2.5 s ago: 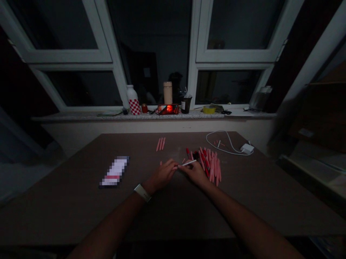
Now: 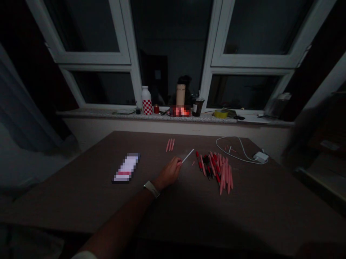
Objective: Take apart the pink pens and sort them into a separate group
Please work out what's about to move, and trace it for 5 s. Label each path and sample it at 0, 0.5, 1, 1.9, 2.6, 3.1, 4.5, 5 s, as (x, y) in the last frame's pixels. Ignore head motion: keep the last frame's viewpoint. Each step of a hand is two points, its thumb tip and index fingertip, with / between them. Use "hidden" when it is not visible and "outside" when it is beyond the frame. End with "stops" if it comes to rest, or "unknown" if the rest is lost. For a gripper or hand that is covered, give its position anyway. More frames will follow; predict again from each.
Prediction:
pink pen with white refill: (187, 157) (190, 164) (188, 167) (189, 166) (189, 168) (193, 171) (184, 159) (189, 163)
left hand: (181, 164)/(183, 164) (182, 166)/(184, 167) (183, 163)/(182, 162) (184, 165)/(183, 165) (184, 167)/(184, 167) (187, 170)/(188, 170) (184, 163)/(184, 161) (189, 168)/(189, 166)

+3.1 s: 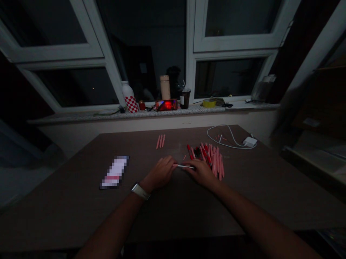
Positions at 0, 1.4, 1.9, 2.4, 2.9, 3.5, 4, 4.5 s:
pink pen with white refill: (183, 166) (173, 155) (178, 159) (181, 164) (185, 160) (194, 153) (194, 152) (185, 160)
pink pen upper barrel: hidden hidden hidden hidden (165, 168) (161, 162) stops
small pink pen plunger: (184, 158) (184, 158) (184, 158) (184, 158) (184, 157) (184, 157) (185, 158) (179, 167)
left hand: (177, 167)/(179, 166) (173, 160)/(173, 158) (179, 164)/(178, 162) (179, 169)/(179, 164) (171, 171)/(170, 170) (183, 157)/(182, 157) (183, 159)/(182, 157) (178, 167)/(177, 167)
right hand: (184, 169)/(182, 166) (191, 157)/(188, 154) (179, 172)/(178, 164) (181, 172)/(182, 170) (187, 167)/(185, 166) (193, 161)/(191, 159) (193, 160)/(191, 158) (184, 169)/(184, 169)

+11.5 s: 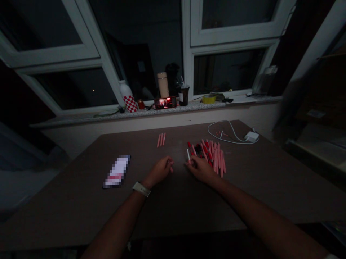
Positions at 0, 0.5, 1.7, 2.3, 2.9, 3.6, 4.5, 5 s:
pink pen upper barrel: (171, 166) (177, 164) (170, 157) (172, 160) (173, 161) (176, 162) (176, 155) (179, 158)
left hand: (174, 162)/(174, 165) (180, 159)/(180, 162) (175, 154)/(176, 154) (180, 158)/(178, 157) (182, 160)/(180, 158) (184, 164)/(184, 155) (176, 156)/(178, 153) (176, 158)/(182, 156)
right hand: (187, 164)/(190, 166) (183, 169)/(186, 169) (183, 167)/(186, 169) (182, 168)/(183, 171) (182, 168)/(184, 171) (184, 164)/(187, 168) (190, 159)/(186, 154) (191, 161)/(188, 157)

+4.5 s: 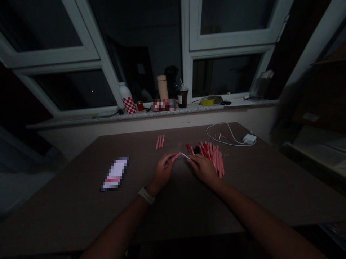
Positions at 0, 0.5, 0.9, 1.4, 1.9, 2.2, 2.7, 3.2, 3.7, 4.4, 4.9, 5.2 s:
pink pen with white refill: (187, 158) (186, 160) (182, 164) (179, 165) stops
left hand: (175, 158)/(177, 155) (176, 160)/(181, 158) (179, 164)/(179, 161) (177, 161)/(176, 159) (177, 162)/(176, 164) (177, 162)/(177, 164) (177, 162)/(177, 162) (176, 160)/(176, 162) (176, 162)/(176, 162) (174, 158)/(173, 165) (174, 161)/(174, 161) (174, 159)/(172, 159)
right hand: (189, 161)/(185, 156) (190, 163)/(187, 159) (188, 167)/(188, 164) (183, 168)/(183, 167) (185, 169)/(185, 169) (185, 169)/(185, 169) (185, 170)/(184, 169) (185, 170)/(183, 168) (184, 171)/(183, 168) stops

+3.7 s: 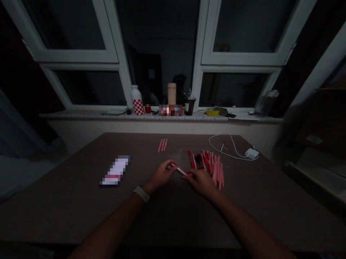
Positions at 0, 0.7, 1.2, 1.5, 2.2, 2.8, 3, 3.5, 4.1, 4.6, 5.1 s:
left hand: (178, 167)/(177, 167) (176, 163)/(174, 170) (176, 165)/(175, 166) (176, 163)/(174, 164) (177, 164)/(174, 165) (176, 163)/(175, 164) (173, 160)/(172, 162) (173, 161)/(169, 160) (173, 162)/(170, 164) (173, 163)/(170, 165) (171, 162)/(168, 158)
right hand: (185, 177)/(183, 174) (184, 178)/(183, 173) (184, 177)/(182, 175) (183, 178)/(182, 172) (182, 180)/(180, 175) (180, 180)/(177, 175) (181, 178)/(179, 176) (181, 179)/(181, 184) (181, 180)/(182, 188) (180, 181)/(182, 190) (180, 172)/(182, 180)

